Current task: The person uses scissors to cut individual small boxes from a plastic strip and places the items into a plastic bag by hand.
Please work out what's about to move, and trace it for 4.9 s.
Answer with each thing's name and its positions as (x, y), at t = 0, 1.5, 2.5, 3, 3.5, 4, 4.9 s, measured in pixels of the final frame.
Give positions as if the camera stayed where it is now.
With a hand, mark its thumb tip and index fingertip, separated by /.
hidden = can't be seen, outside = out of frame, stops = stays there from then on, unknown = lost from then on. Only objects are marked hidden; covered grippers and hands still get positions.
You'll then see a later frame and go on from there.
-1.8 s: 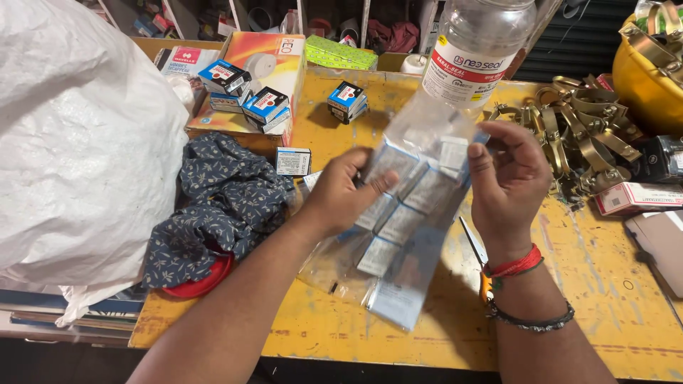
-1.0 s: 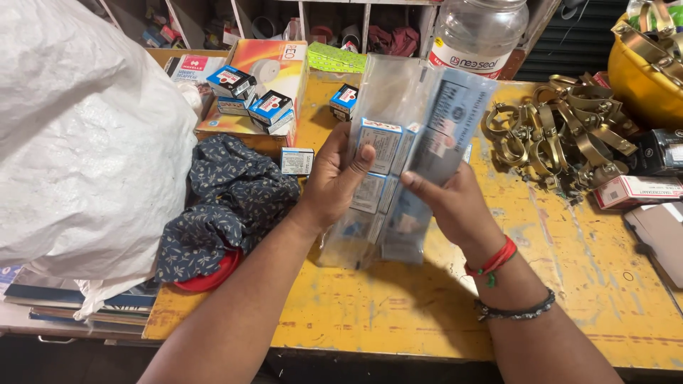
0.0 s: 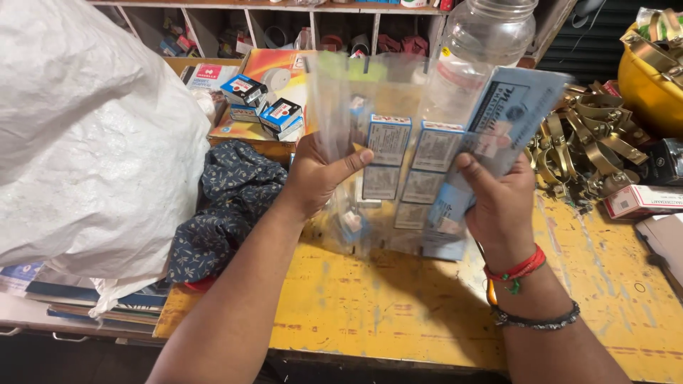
clear plastic strip package with blue header: (422, 160) (350, 120) (370, 125) (375, 123) (362, 108) (417, 133) (413, 160)
small blue and black box: (380, 182) (336, 137) (352, 153) (351, 152) (340, 147) (383, 171) hidden
small blue and black box: (387, 141) (319, 89) (320, 117) (320, 114) (311, 103) (383, 122) hidden
left hand: (367, 156)/(366, 143) (304, 101)/(322, 81) (346, 117)/(334, 97) (341, 117)/(336, 99) (336, 115)/(336, 94) (378, 119)/(393, 108) (304, 155)/(322, 148)
right hand: (463, 159)/(476, 137) (404, 198)/(391, 187) (428, 177)/(431, 169) (429, 177)/(430, 162) (460, 160)/(457, 146) (464, 164)/(459, 157) (539, 137)/(508, 128)

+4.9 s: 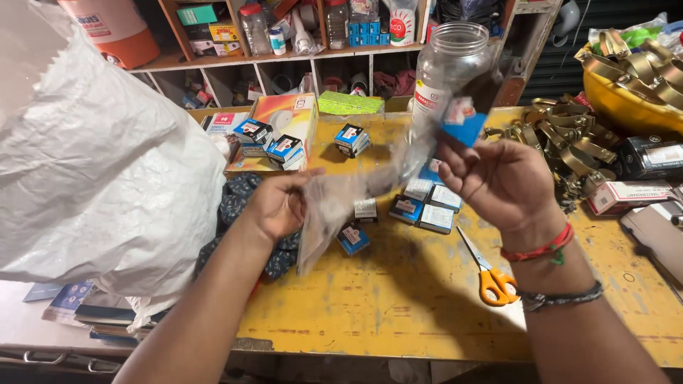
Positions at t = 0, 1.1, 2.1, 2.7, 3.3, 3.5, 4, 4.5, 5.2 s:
clear plastic strip package with blue header: (390, 171) (389, 90) (395, 114) (399, 116) (389, 119) (391, 117) (384, 135) (383, 154) (382, 129)
small blue and black box: hidden (381, 168) (381, 172) (397, 186) (382, 212) stops
small blue and black box: hidden (382, 123) (387, 126) (401, 142) (383, 160) (387, 146) (377, 180) (382, 201) (388, 197)
left hand: (302, 176)/(317, 169) (312, 80)/(312, 81) (315, 91)/(314, 95) (308, 95)/(307, 95) (301, 87)/(296, 85) (295, 77)/(286, 74) (293, 94)/(294, 94) (299, 122)/(301, 122) (315, 128)/(315, 126)
right hand: (481, 141)/(456, 137) (480, 97)/(477, 98) (482, 115)/(483, 118) (484, 118)/(483, 117) (481, 120)/(486, 128) (482, 105)/(485, 111) (482, 124)/(481, 122) (465, 149)/(464, 143) (481, 103)/(488, 98)

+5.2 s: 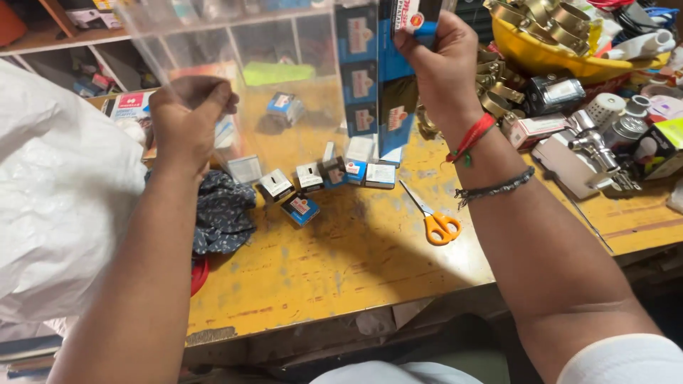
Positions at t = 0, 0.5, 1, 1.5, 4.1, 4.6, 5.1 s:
clear plastic strip package with blue header: (299, 80) (301, 88) (295, 60) (290, 55) (316, 194) (325, 193) (324, 181)
orange-handled scissors: (432, 218) (432, 218) (432, 218) (432, 218) (432, 218) (432, 218) (412, 212)
left hand: (227, 87)/(227, 85) (212, 73)/(213, 73) (204, 75)/(207, 74) (173, 75)/(172, 69) (369, 276)/(361, 243) (371, 252)/(364, 233) (361, 245)/(360, 235)
right hand: (391, 41)/(397, 35) (388, 21)/(394, 16) (379, 28)/(384, 12) (388, 11)/(396, 3) (574, 191)/(564, 189) (452, 221)/(453, 216) (422, 240)/(429, 216)

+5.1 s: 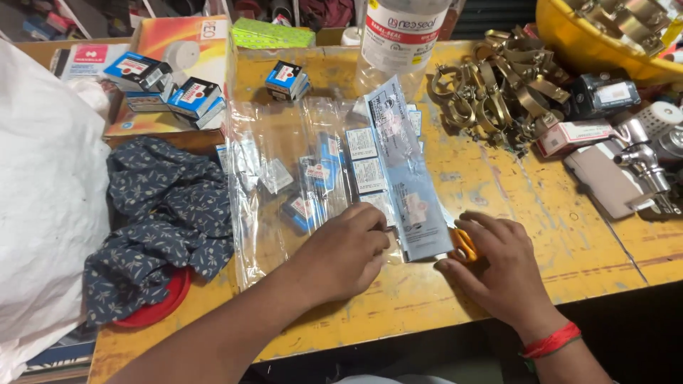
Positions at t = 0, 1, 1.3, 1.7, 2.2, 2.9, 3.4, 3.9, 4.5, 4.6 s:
clear plastic strip package with blue header: (339, 183) (335, 185) (339, 188) (335, 182) (340, 192) (343, 196) (343, 195) (341, 195) (335, 198) (335, 194)
orange-handled scissors: (459, 240) (433, 321) (438, 332) (445, 328) (428, 314) (434, 314) (430, 309) (423, 304) stops
left hand: (382, 265)/(381, 252) (375, 284)/(368, 255) (374, 284)/(364, 257) (378, 278)/(375, 246) (372, 294)/(364, 258) (367, 270)/(373, 264) (370, 271)/(372, 268) (369, 268)/(371, 269) (372, 266)/(378, 256) (372, 264)/(374, 262)
right hand: (450, 258)/(461, 232) (437, 363)/(444, 330) (434, 361)/(443, 329) (432, 358)/(444, 326) (410, 335)/(420, 304) (415, 334)/(426, 305) (408, 331)/(421, 300) (402, 327)/(414, 299) (404, 321)/(416, 295) (405, 320)/(415, 294)

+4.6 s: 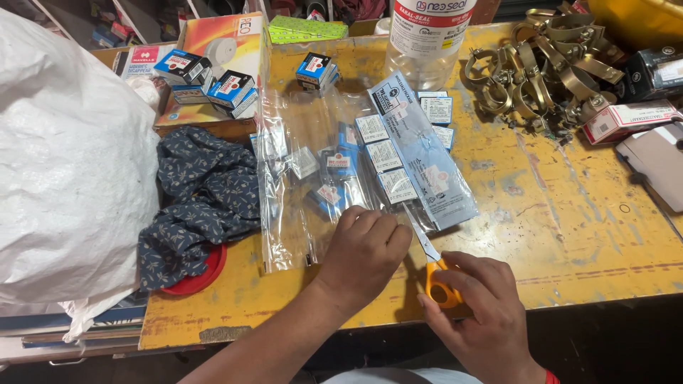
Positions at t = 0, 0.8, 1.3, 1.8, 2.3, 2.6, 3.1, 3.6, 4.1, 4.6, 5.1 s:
clear plastic strip package with blue header: (360, 174) (363, 176) (363, 175) (365, 176) (367, 178) (364, 179) (356, 179) (361, 180) (360, 181) (358, 179) (342, 179)
orange-handled scissors: (435, 263) (434, 271) (431, 274) (425, 271) (451, 275) (446, 271) (436, 267) (437, 272) (431, 269) (442, 284) (528, 263)
left hand: (394, 244)/(396, 241) (399, 247)/(398, 249) (399, 247)/(397, 250) (399, 251)/(395, 255) (402, 250)/(403, 251) (402, 254)/(399, 256) (396, 258)/(398, 255) (400, 258)/(400, 254) (399, 256)/(401, 254) (393, 256)/(395, 254) (359, 260)/(360, 250)
right hand: (426, 301)/(438, 275) (428, 308)/(439, 281) (421, 311)/(434, 286) (414, 308)/(427, 283) (437, 311)/(452, 288) (432, 306)/(447, 282) (424, 303)/(439, 279) (428, 312)/(441, 286) (419, 308)/(433, 284) (437, 320)/(450, 294) (574, 288)/(547, 256)

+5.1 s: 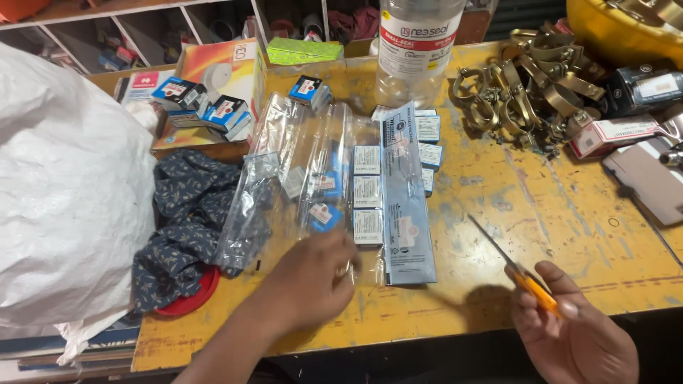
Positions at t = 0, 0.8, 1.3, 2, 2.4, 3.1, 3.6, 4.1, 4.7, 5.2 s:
clear plastic strip package with blue header: (336, 192) (396, 144) (416, 161) (418, 172) (420, 170) (411, 157) (408, 157) (408, 157) (412, 163) (415, 164)
orange-handled scissors: (520, 273) (520, 230) (479, 264) (449, 296) (416, 263) (407, 256) (400, 259) (396, 258) (410, 263) (409, 245)
left hand: (353, 271)/(354, 261) (372, 167)/(398, 151) (402, 254)/(389, 223) (390, 264)/(373, 239) (384, 259)/(371, 254) (376, 254)/(365, 253) (373, 253)/(363, 253) (372, 252)/(365, 254) (375, 254)/(367, 254) (380, 256)/(371, 259)
right hand: (564, 298)/(538, 266) (536, 256)/(542, 234) (498, 272)/(497, 260) (455, 304)/(455, 301) (419, 272)/(421, 264) (409, 267)/(413, 261) (405, 270)/(408, 263) (399, 266)/(401, 261) (411, 266)/(413, 261) (412, 247)/(417, 245)

